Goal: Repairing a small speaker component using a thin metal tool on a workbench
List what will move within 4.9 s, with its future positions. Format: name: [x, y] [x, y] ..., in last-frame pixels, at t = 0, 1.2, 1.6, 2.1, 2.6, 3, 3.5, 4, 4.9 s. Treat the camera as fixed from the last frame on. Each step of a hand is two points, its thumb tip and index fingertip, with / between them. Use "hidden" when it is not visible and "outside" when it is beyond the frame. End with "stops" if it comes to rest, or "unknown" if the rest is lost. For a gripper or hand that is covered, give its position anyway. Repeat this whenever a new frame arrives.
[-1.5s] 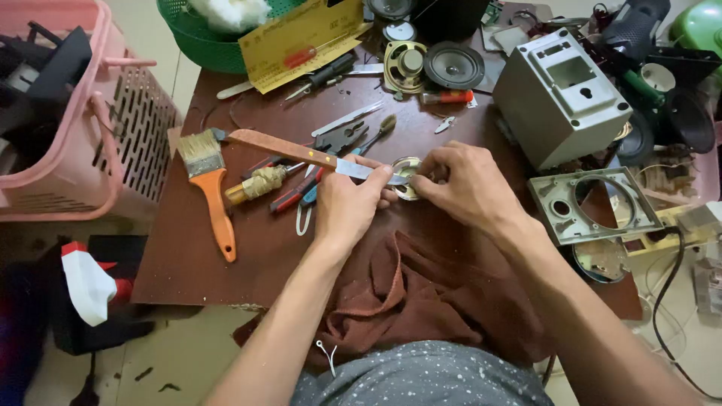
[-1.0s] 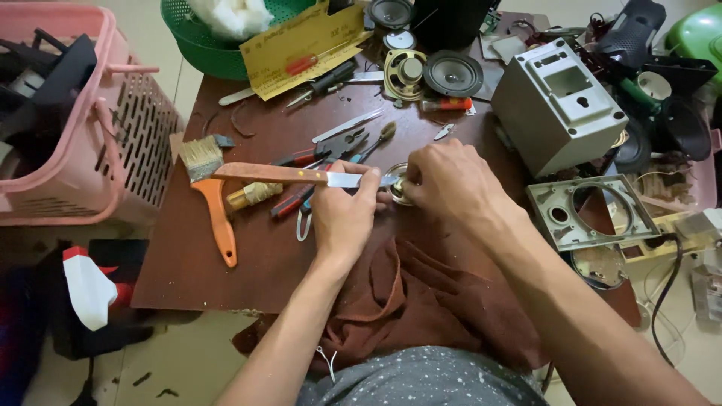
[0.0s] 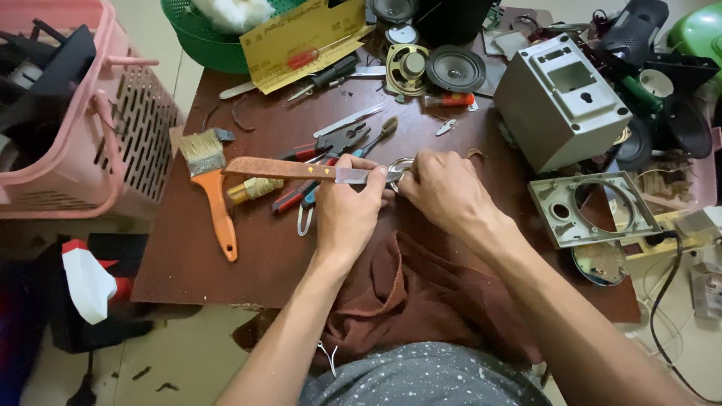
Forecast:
wooden-handled knife: [315, 171] [314, 163] [298, 168] [300, 163] [302, 166] [304, 164] [315, 166] [307, 168] [315, 164]
left hand: [383, 173]/[382, 173] [386, 171]/[384, 171] [368, 155]/[363, 163] [369, 150]/[362, 161] [380, 154]/[369, 165] [373, 162]/[373, 168] [380, 170]/[377, 175] [374, 162]/[372, 170] [377, 167]/[379, 178]
right hand: [410, 177]/[420, 184] [398, 196]/[416, 149] [397, 197]/[420, 148] [411, 178]/[419, 172] [417, 177]/[417, 170] [417, 184]/[412, 177] [412, 193]/[423, 188] [445, 157]/[449, 153] [414, 184]/[422, 187]

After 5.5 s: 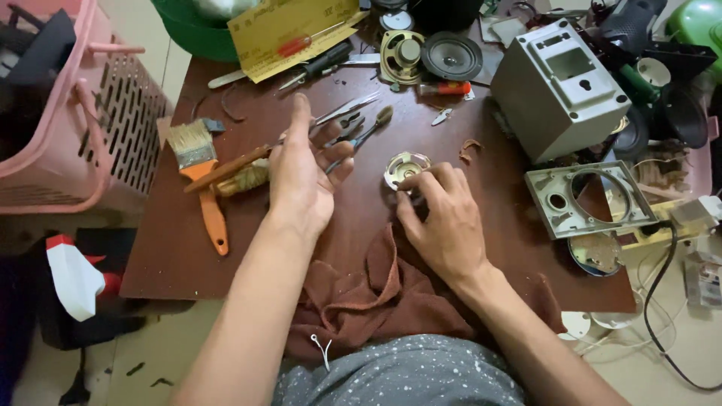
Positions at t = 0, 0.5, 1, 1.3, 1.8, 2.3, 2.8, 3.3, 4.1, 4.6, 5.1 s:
round black speaker driver: [451, 56] [451, 56] [451, 56] [451, 56] [458, 64] [473, 63] [466, 76] stops
red and orange tube: [446, 88] [446, 88] [446, 88] [446, 88] [498, 88] [495, 101] [492, 111] stops
black-handled screwdriver: [320, 64] [320, 64] [320, 64] [320, 64] [320, 64] [320, 64] [320, 64] [326, 69] [327, 81] [323, 87] [322, 87]
left hand: [292, 97]/[310, 129] [365, 173]/[368, 168] [390, 184]/[379, 161] [388, 188]/[383, 180] [388, 189]/[383, 181] [388, 188]/[383, 182] [389, 178]/[385, 174] [282, 106]/[282, 91] [299, 100]/[295, 92] [300, 116]/[302, 106] [307, 125]/[313, 114]
right hand: [400, 198]/[404, 189] [403, 198]/[401, 177] [407, 186]/[415, 180] [416, 116]/[419, 87] [434, 128]/[450, 93] [442, 119]/[477, 89] [436, 142]/[439, 126] [431, 141]/[435, 133] [429, 144]/[430, 141] [439, 144]/[438, 133] [449, 143]/[450, 132]

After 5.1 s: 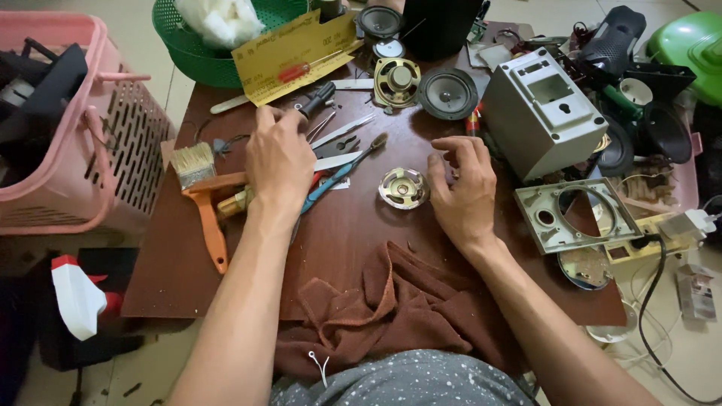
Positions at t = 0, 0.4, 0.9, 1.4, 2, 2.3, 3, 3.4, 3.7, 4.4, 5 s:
thin metal tweezers: [323, 123] [323, 123] [328, 91] [378, 175] [372, 172] [366, 170] [380, 189] [376, 182] [378, 184] [384, 190] [382, 195]
left hand: [297, 140]/[303, 129] [318, 141]/[310, 139] [348, 124]/[338, 118] [391, 187]/[394, 179] [392, 182]/[391, 179] [386, 180]/[385, 178] [394, 194]/[391, 184] [395, 184]/[391, 182] [403, 196]/[402, 197] [400, 191]/[402, 182] [401, 192]/[394, 186]
right hand: [433, 155]/[434, 145] [431, 158]/[434, 150] [386, 209]/[421, 161] [390, 216]/[409, 161] [391, 213]/[408, 159] [390, 215]/[407, 158] [395, 213]/[411, 156] [393, 210]/[410, 154] [397, 206]/[413, 153] [400, 214]/[407, 155] [401, 215]/[407, 157]

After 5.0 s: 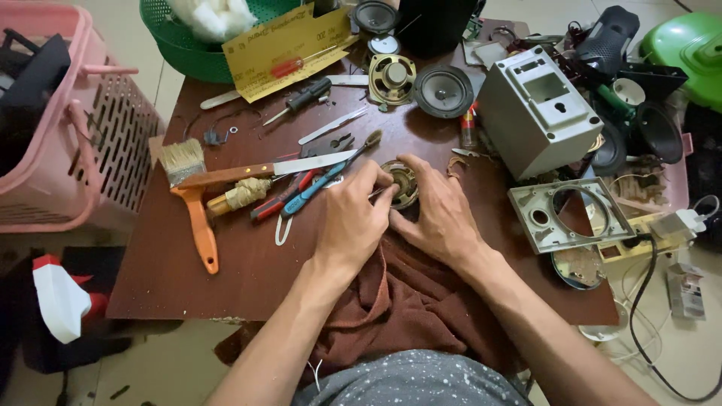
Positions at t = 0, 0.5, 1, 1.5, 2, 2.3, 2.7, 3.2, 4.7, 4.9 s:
thin metal tweezers: [378, 193] [361, 180] [377, 187] [370, 184] [367, 173] [359, 167] [359, 176] [362, 171] [371, 184] [371, 173]
left hand: [397, 190]/[390, 184] [392, 179]/[385, 179] [400, 181]/[393, 181] [395, 185]/[386, 177] [394, 175]/[386, 171] [386, 169]/[377, 170] [382, 170]/[373, 174] [388, 167]/[377, 170] [398, 178]/[388, 178] [398, 174]/[386, 173]
right hand: [396, 213]/[403, 154] [393, 209]/[404, 151] [395, 208]/[407, 153] [390, 205]/[406, 153] [393, 207]/[404, 151] [385, 205]/[404, 150] [387, 203]/[409, 152] stops

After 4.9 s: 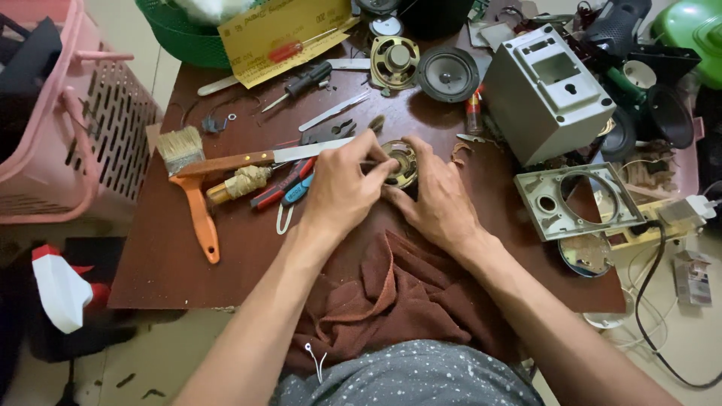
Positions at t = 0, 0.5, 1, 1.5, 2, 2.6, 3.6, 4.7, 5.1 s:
small round metal speaker frame: [396, 164] [393, 171] [395, 172] [391, 172] [391, 172] [405, 178] [400, 189] [427, 183] [428, 180]
thin metal tweezers: [370, 164] [352, 155] [367, 169] [361, 174] [357, 141] [379, 163] [394, 186] [418, 181] [419, 178]
left hand: [398, 164]/[386, 163] [385, 167]/[373, 167] [388, 173]/[376, 169] [391, 176]/[381, 171] [385, 148]/[367, 153] [387, 154]/[366, 163] [379, 161]/[364, 181] [404, 167]/[401, 197] [404, 161]/[401, 199]
right hand: [392, 191]/[406, 137] [383, 192]/[393, 149] [386, 199]/[398, 144] [389, 202]/[396, 141] [377, 198]/[395, 138] [382, 199]/[407, 150] [379, 217]/[399, 158] [397, 203]/[407, 162] [399, 199]/[409, 160]

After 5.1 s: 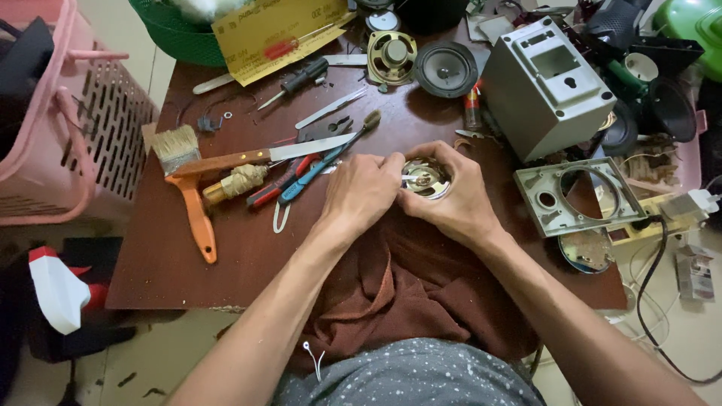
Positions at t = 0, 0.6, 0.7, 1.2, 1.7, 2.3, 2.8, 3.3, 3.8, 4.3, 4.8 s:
wooden-handled knife: [264, 156] [264, 156] [264, 156] [259, 160] [292, 154] [311, 152] [317, 156] [344, 204] [345, 202] [369, 254] [383, 218]
small round metal speaker frame: [425, 178] [405, 176] [408, 176] [402, 171] [405, 170] [403, 169] [408, 157] [429, 166] [430, 165] [426, 165] [424, 163]
thin metal tweezers: [410, 178] [353, 178] [343, 182] stops
left hand: [401, 160]/[399, 198] [353, 173]/[337, 175] [356, 178]/[338, 173] [297, 152]/[290, 143] [344, 168]/[351, 167] [369, 163]/[361, 169] [371, 157]/[363, 166] [408, 175]/[392, 187] [413, 170]/[393, 188] [413, 179]/[417, 200] [408, 180]/[402, 210]
right hand: [396, 198]/[406, 158] [374, 196]/[400, 144] [381, 190]/[406, 140] [401, 195]/[403, 164] [403, 199]/[407, 152] [391, 198]/[410, 148] [394, 193]/[402, 125] [474, 114]/[412, 138] [462, 114]/[413, 136] [478, 121]/[414, 137] [478, 114]/[408, 136]

